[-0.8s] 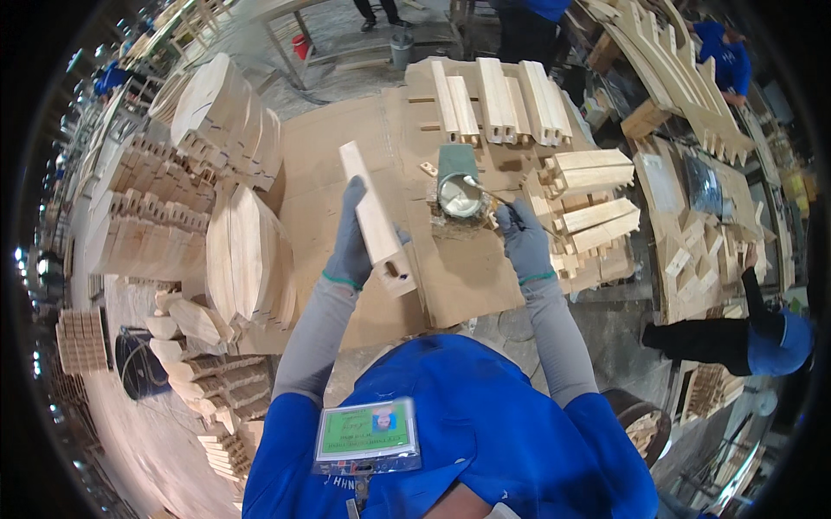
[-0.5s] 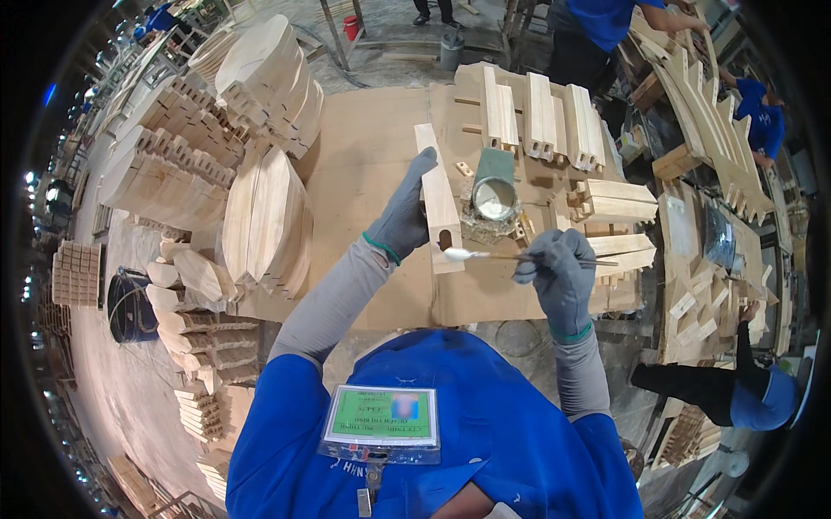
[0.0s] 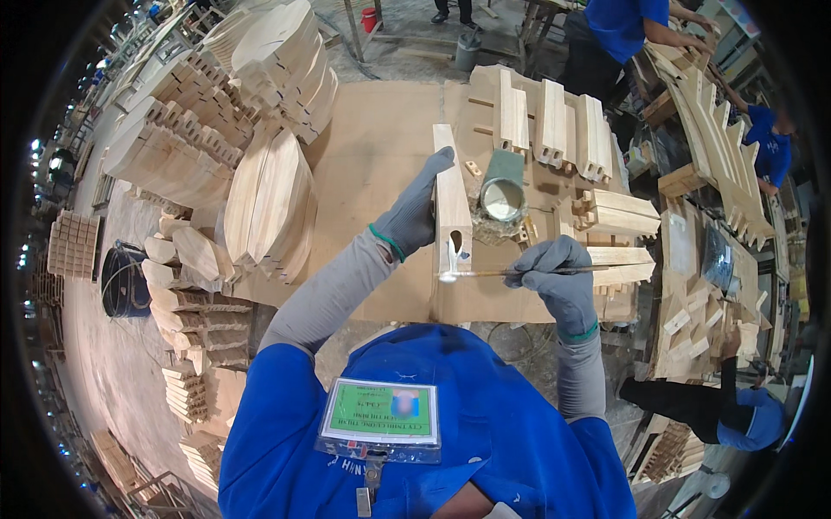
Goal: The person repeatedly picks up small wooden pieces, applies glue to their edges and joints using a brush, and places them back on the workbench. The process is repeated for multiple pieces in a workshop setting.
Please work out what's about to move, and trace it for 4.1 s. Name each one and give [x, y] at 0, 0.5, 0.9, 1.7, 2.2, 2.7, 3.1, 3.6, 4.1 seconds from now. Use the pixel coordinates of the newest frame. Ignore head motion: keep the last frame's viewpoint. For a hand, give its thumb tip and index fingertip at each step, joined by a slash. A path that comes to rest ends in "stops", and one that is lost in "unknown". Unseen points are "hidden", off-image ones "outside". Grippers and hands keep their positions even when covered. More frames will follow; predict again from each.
curved wooden piece with mortise: [452, 199] [446, 199] [439, 195] [440, 192] [427, 186] [418, 188] [417, 186] [404, 188] [439, 111]
thin glue brush: [526, 271] [532, 248] [551, 232] [513, 232] [517, 222] [484, 284] [484, 276] [495, 258] [594, 271]
left hand: [448, 157]/[470, 159] [439, 150]/[465, 166] [429, 149]/[456, 159] [421, 155]/[424, 166] [399, 152]/[413, 161] [383, 150]/[416, 161] [381, 149]/[415, 161] [379, 150]/[412, 158] [436, 79]/[452, 91]
right hand: [531, 272]/[544, 269] [536, 256]/[549, 254] [553, 230]/[557, 232] [473, 228]/[488, 223] [498, 226]/[507, 219] [471, 289]/[484, 290] [484, 299]/[491, 294] [489, 269]/[506, 268] [581, 275]/[593, 274]

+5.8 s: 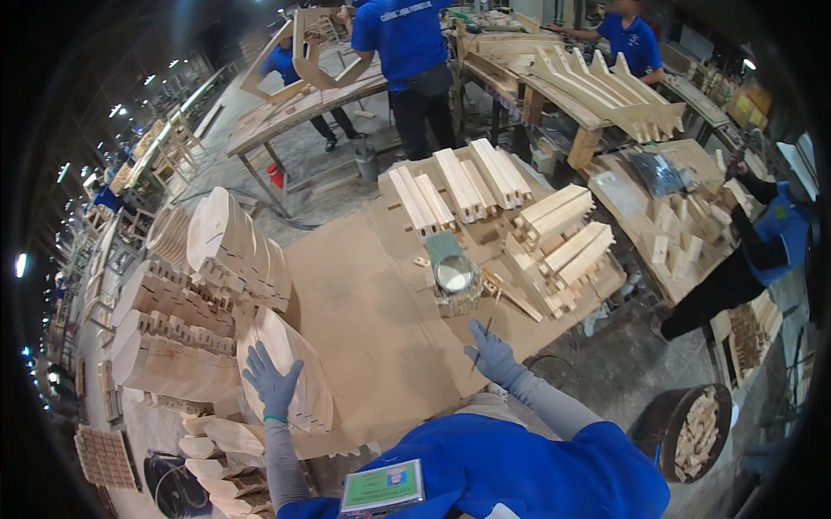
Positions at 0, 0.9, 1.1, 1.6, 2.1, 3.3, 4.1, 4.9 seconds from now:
thin glue brush: [486, 332] [487, 354] [489, 352] [479, 354] [479, 350] stops
left hand: [303, 366]/[260, 343] [310, 375]/[280, 354] unknown
right hand: [471, 354]/[476, 325] [466, 376]/[478, 355] [471, 376]/[482, 353] [474, 368]/[477, 357] stops

